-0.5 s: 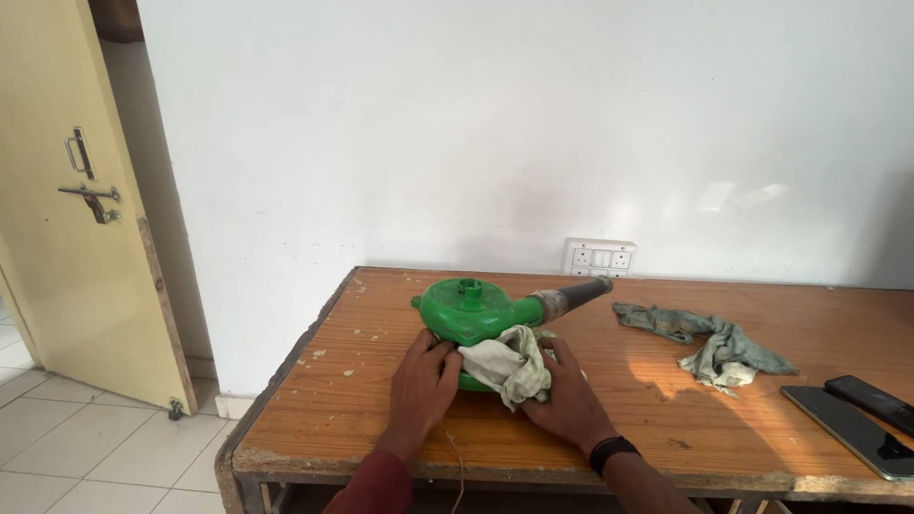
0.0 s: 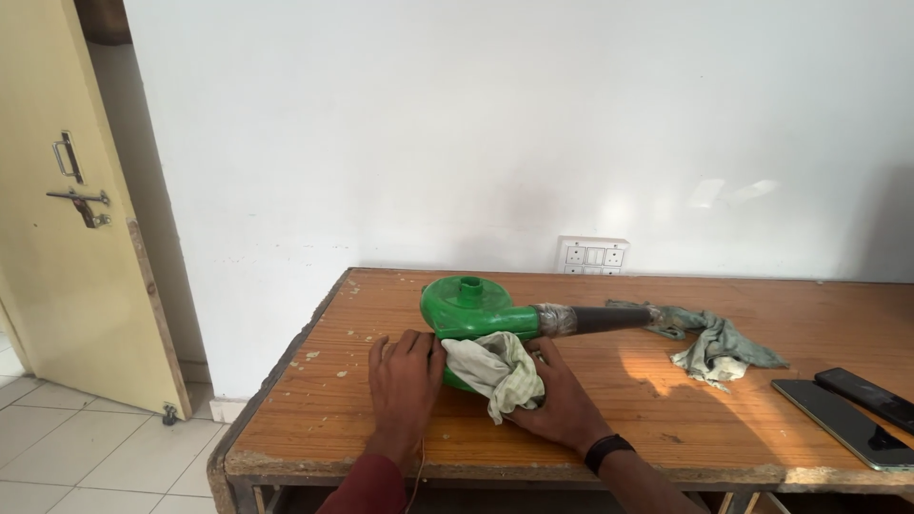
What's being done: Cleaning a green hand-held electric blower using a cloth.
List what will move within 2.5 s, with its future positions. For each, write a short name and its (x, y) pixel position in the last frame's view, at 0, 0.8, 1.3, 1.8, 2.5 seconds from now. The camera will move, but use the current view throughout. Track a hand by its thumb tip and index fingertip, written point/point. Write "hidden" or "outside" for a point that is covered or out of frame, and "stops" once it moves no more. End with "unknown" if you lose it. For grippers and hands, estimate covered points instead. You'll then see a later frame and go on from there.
green electric blower: (478, 323) (476, 325) (486, 341) stops
pale green cleaning cloth: (498, 371) (525, 366) (520, 383) (513, 380) (534, 390)
left hand: (437, 343)/(432, 342) (475, 362)/(466, 364) (460, 364)/(456, 371) (460, 360)/(461, 363) (464, 370)/(462, 372)
right hand: (498, 406)/(501, 355) (535, 362)/(533, 349) (530, 361)/(541, 339) (517, 369)/(516, 352) (537, 361)/(541, 353)

